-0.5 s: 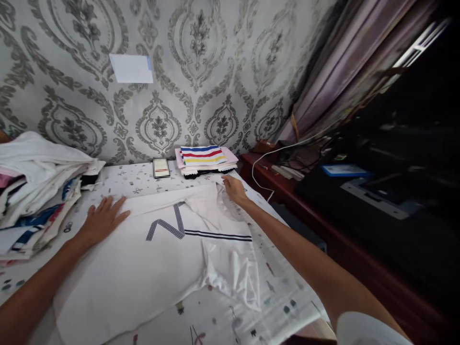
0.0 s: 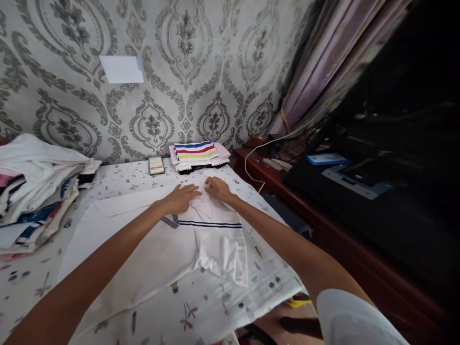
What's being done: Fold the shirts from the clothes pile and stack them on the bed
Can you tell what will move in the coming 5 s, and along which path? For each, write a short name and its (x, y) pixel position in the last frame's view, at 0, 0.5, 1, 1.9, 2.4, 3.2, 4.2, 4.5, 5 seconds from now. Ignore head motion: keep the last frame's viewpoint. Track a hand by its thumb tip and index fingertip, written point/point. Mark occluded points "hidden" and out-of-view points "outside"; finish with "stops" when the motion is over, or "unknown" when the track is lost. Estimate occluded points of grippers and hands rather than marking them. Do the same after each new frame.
left hand: (188, 201)/(200, 197) (169, 225)/(169, 231) (189, 210)/(186, 196) (121, 206)/(109, 198) (116, 211)/(103, 202) (189, 225)/(188, 207) (189, 219)/(189, 204) (140, 201)/(135, 191) (107, 213)/(103, 203)
right hand: (207, 186)/(206, 183) (211, 186)/(207, 181) (193, 210)/(190, 197) (191, 187)/(194, 179) (203, 191)/(200, 183) (211, 178)/(210, 182) (201, 175)/(201, 169) (186, 194)/(188, 185) (204, 196)/(202, 186)

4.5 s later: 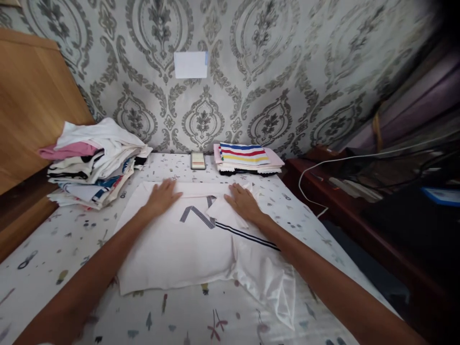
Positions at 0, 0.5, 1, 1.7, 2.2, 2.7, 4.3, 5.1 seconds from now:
white T-shirt with navy stripes: (201, 234) (201, 234) (201, 234) (196, 234) (197, 229) (195, 222) (206, 221) (198, 216)
left hand: (180, 192)/(176, 181) (151, 194)/(149, 185) (159, 197)/(156, 190) (161, 280)/(175, 272) unknown
right hand: (224, 196)/(227, 187) (245, 204)/(244, 192) (292, 283)/(277, 265) (268, 282)/(274, 280) (262, 224)/(269, 218) unknown

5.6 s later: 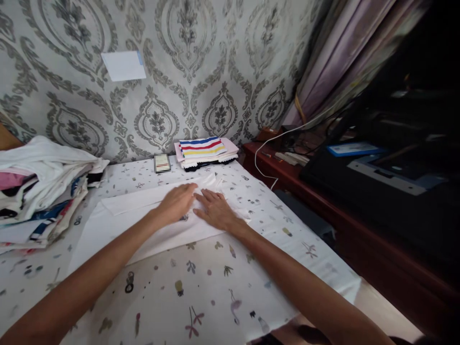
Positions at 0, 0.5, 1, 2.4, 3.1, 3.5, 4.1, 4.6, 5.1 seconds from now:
white T-shirt with navy stripes: (162, 216) (163, 220) (161, 221) (168, 219) (159, 228) (154, 229) (159, 223) stops
left hand: (192, 197)/(197, 190) (203, 209)/(203, 197) (201, 208)/(202, 196) (141, 254)/(147, 230) (88, 255)/(79, 267) (87, 273)/(92, 253) (114, 252)/(120, 230) (113, 265)/(113, 238) (197, 209)/(196, 191)
right hand: (196, 209)/(195, 195) (207, 190)/(206, 192) (217, 189)/(210, 185) (196, 219)/(196, 202) (139, 245)/(134, 242) (123, 241)/(122, 242) (136, 242)/(125, 235) (155, 238)/(149, 221) (243, 223)/(239, 211)

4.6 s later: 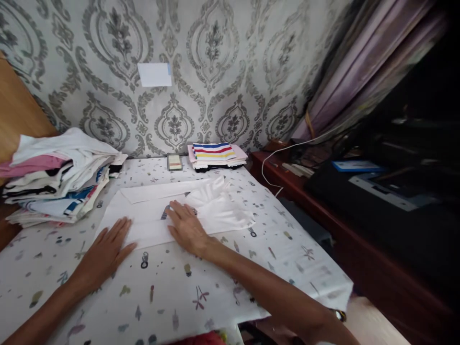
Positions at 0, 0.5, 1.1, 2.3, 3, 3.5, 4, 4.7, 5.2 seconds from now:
white T-shirt with navy stripes: (176, 211) (176, 211) (175, 211) (176, 210) (183, 209) (173, 207) (158, 210) stops
left hand: (130, 244)/(130, 221) (209, 204)/(207, 189) (218, 205)/(214, 192) (232, 190)/(229, 180) (224, 178)/(229, 181) (190, 160)/(193, 160) (155, 184)/(158, 184) (160, 183)/(166, 178) (169, 189)/(168, 182)
right hand: (169, 225)/(165, 209) (247, 222)/(245, 211) (251, 221)/(249, 226) (237, 233)/(236, 213) (249, 217)/(255, 223) (209, 206)/(216, 209) (165, 234)/(165, 236) (156, 235)/(151, 223) (154, 247)/(154, 224)

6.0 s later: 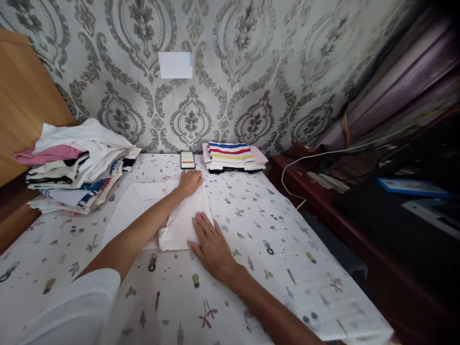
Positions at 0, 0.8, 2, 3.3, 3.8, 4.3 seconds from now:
white T-shirt with navy stripes: (170, 217) (171, 216) (148, 214) (147, 218) stops
left hand: (202, 180)/(202, 180) (197, 184)/(202, 185) (135, 184)/(138, 180) (168, 178)/(171, 175) (164, 221)/(165, 219) (169, 246)/(169, 249)
right hand: (190, 239)/(192, 218) (208, 228)/(215, 236) (133, 242)/(131, 244) (160, 228)/(153, 216) (181, 251)/(181, 250) (183, 258)/(179, 265)

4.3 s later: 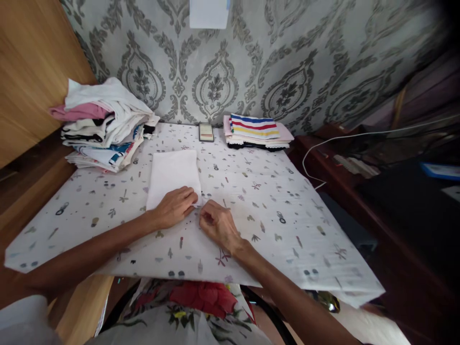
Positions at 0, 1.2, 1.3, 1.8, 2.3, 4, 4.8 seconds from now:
white T-shirt with navy stripes: (175, 177) (176, 182) (176, 182) (175, 180) (174, 180) (256, 122) (260, 121)
left hand: (192, 205)/(192, 207) (193, 152)/(188, 152) (195, 151)/(190, 152) (197, 149)/(190, 148) (188, 155)/(187, 155) (242, 124)/(237, 119) (241, 122)/(237, 116)
right hand: (205, 215)/(202, 219) (206, 212)/(204, 217) (206, 213)/(204, 218) (197, 197)/(202, 190) (194, 202)/(199, 203) (280, 122)/(281, 124) (285, 127)/(286, 125)

